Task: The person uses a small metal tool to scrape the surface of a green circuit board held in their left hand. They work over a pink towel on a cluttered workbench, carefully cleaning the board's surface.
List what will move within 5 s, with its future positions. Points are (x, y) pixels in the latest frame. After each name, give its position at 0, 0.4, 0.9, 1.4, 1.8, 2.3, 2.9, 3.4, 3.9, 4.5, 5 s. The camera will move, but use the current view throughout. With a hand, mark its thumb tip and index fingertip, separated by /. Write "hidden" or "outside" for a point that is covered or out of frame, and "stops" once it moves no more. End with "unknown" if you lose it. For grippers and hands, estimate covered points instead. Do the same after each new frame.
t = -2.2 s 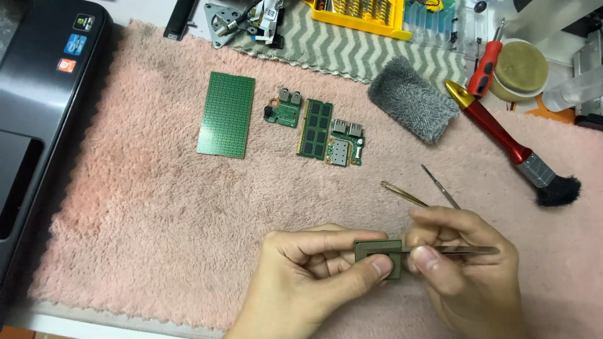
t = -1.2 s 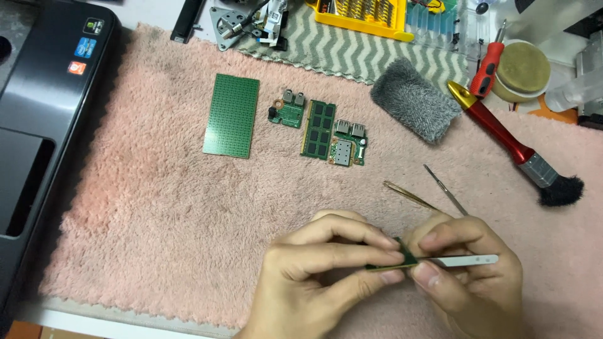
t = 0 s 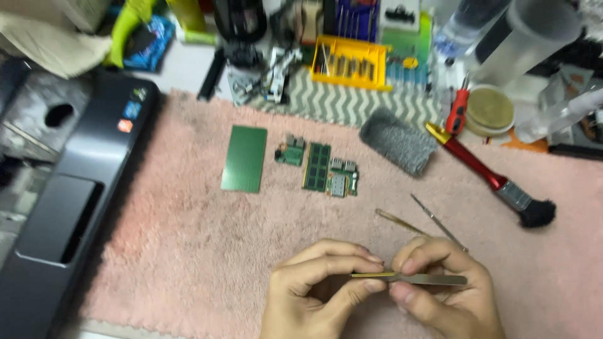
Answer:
small square green CPU board: (373, 274) (366, 259) (382, 264) (370, 263) (371, 266) (370, 267) (371, 267) (374, 268) (375, 271) (382, 276) (382, 279)
silver metal tweezers: (411, 279) (402, 257) (417, 253) (433, 246) (447, 248) (448, 247) (448, 249) (429, 253) (415, 259) (421, 271) (421, 275)
left hand: (384, 280)/(382, 267) (376, 273)/(371, 255) (382, 279)/(382, 245) (369, 274)/(374, 244) (372, 276)/(379, 247) (371, 275)/(374, 248) (371, 273)/(376, 247) (376, 278)/(378, 250) (379, 283)/(383, 253) (381, 291)/(384, 269) (383, 293)/(383, 271)
right hand: (397, 290)/(408, 276) (389, 266)/(394, 249) (406, 252)/(411, 249) (422, 247)/(429, 247) (435, 248)/(442, 246) (438, 246)/(448, 249) (438, 247)/(448, 248) (416, 256)/(426, 252) (399, 266)/(412, 257) (402, 283)/(418, 265) (402, 289)/(419, 270)

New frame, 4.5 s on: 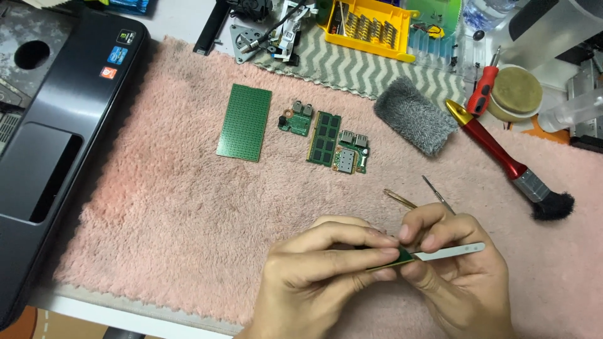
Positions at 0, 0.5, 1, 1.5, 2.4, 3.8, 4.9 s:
small square green CPU board: (392, 259) (391, 262) (384, 251) (378, 242) (375, 239) (382, 256) (379, 255)
silver metal tweezers: (429, 256) (429, 260) (425, 254) (410, 229) (417, 228) (469, 238) (468, 238)
left hand: (389, 275)/(395, 251) (390, 276)/(394, 253) (393, 267)/(391, 245) (375, 242)/(386, 226) (366, 241)/(378, 221) (378, 255)/(388, 236) (379, 254)/(388, 236)
right hand: (407, 267)/(427, 250) (407, 273)/(427, 255) (409, 265)/(422, 250) (393, 236)/(404, 229) (405, 232)/(413, 224) (451, 240)/(470, 238) (450, 239)/(467, 237)

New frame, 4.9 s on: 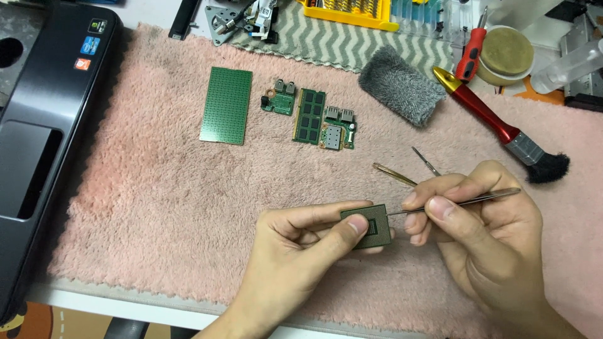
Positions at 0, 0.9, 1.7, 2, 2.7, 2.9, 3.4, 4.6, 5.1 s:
small square green CPU board: (366, 227) (375, 232) (382, 232) (382, 231) (380, 241) (380, 240) (378, 234) (365, 227) (362, 224)
silver metal tweezers: (454, 203) (441, 212) (426, 219) (426, 218) (423, 233) (423, 233) (415, 225) (443, 205) (448, 203)
left hand: (364, 226)/(374, 208) (371, 237)/(383, 212) (379, 257)/(390, 212) (376, 255)/(384, 212) (377, 252)/(387, 236) (380, 252)/(386, 235) (378, 248)/(383, 231) (373, 235)/(378, 210) (371, 231)/(373, 206)
right hand: (437, 206)/(453, 203) (423, 220)/(440, 211) (409, 226)/(424, 220) (412, 226)/(426, 218) (399, 245)/(422, 228) (397, 247)/(423, 229) (396, 238)/(415, 221) (430, 206)/(434, 206) (435, 204)/(441, 204)

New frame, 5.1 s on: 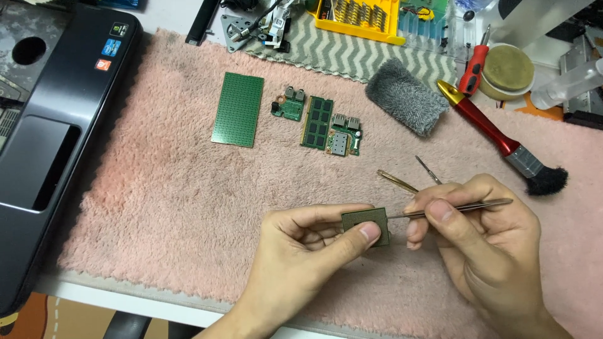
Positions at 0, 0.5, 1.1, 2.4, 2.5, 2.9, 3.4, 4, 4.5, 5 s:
small square green CPU board: (366, 228) (365, 228) (383, 232) (379, 232) (379, 232) (375, 228) (373, 227) (370, 227) (363, 221) (357, 217)
silver metal tweezers: (449, 210) (447, 210) (421, 221) (415, 230) (415, 229) (412, 227) (439, 211) (453, 205) (462, 197) (454, 205)
left hand: (374, 235)/(376, 211) (373, 235)/(376, 211) (389, 263)/(391, 214) (381, 244)/(386, 228) (381, 243)/(385, 226) (387, 245)/(388, 221) (374, 237)/(376, 209) (371, 235)/(375, 207) (365, 228)/(351, 209) (358, 222)/(351, 206)
right hand: (437, 211)/(442, 211) (436, 211)/(442, 211) (406, 227)/(413, 219) (395, 240)/(412, 226) (395, 240)/(411, 226) (402, 236)/(408, 223) (430, 214)/(435, 207) (443, 208)/(451, 203) (459, 201)/(466, 196) (443, 213)/(468, 207)

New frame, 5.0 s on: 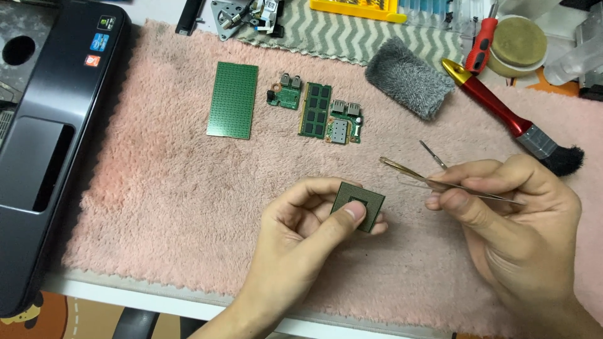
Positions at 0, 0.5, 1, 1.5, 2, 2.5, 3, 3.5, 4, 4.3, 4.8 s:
small square green CPU board: (357, 207) (354, 208) (356, 210) (357, 212) (379, 232) (356, 210) (356, 212) (365, 218) (380, 230) (361, 213) (360, 213)
silver metal tweezers: (460, 191) (447, 205) (448, 205) (447, 205) (425, 220) (449, 203) (448, 203) (446, 208) (423, 218) (442, 200) (449, 204)
left hand: (357, 213)/(351, 196) (352, 212)/(329, 201) (356, 215)/(331, 204) (357, 216)/(332, 207) (378, 240)/(355, 225) (356, 215)/(331, 204) (358, 216)/(329, 207) (366, 223)/(340, 214) (380, 241)/(355, 231) (362, 220)/(334, 211) (360, 219)/(330, 210)
right hand: (449, 200)/(475, 193) (425, 215)/(464, 214) (425, 214)/(463, 213) (424, 215)/(462, 214) (408, 229)/(432, 226) (434, 215)/(460, 211) (431, 213)/(461, 211) (427, 218)/(456, 214) (408, 227)/(431, 226) (433, 209)/(463, 209) (442, 209)/(472, 211)

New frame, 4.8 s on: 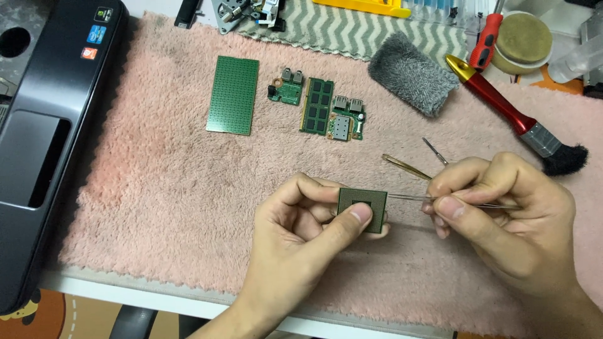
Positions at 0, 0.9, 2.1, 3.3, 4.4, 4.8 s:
small square green CPU board: (362, 211) (382, 220) (400, 234) (363, 215) (395, 235) (376, 213)
silver metal tweezers: (452, 202) (442, 214) (436, 240) (451, 199) (431, 241) (450, 206)
left hand: (362, 217)/(332, 208) (380, 237)/(360, 227) (386, 234)/(394, 236) (367, 219)/(357, 197) (387, 241)/(392, 228) (377, 227)/(370, 203)
right hand: (446, 208)/(476, 210) (433, 221)/(462, 226) (430, 254)/(459, 249) (441, 202)/(440, 194) (415, 252)/(459, 248) (440, 210)/(438, 199)

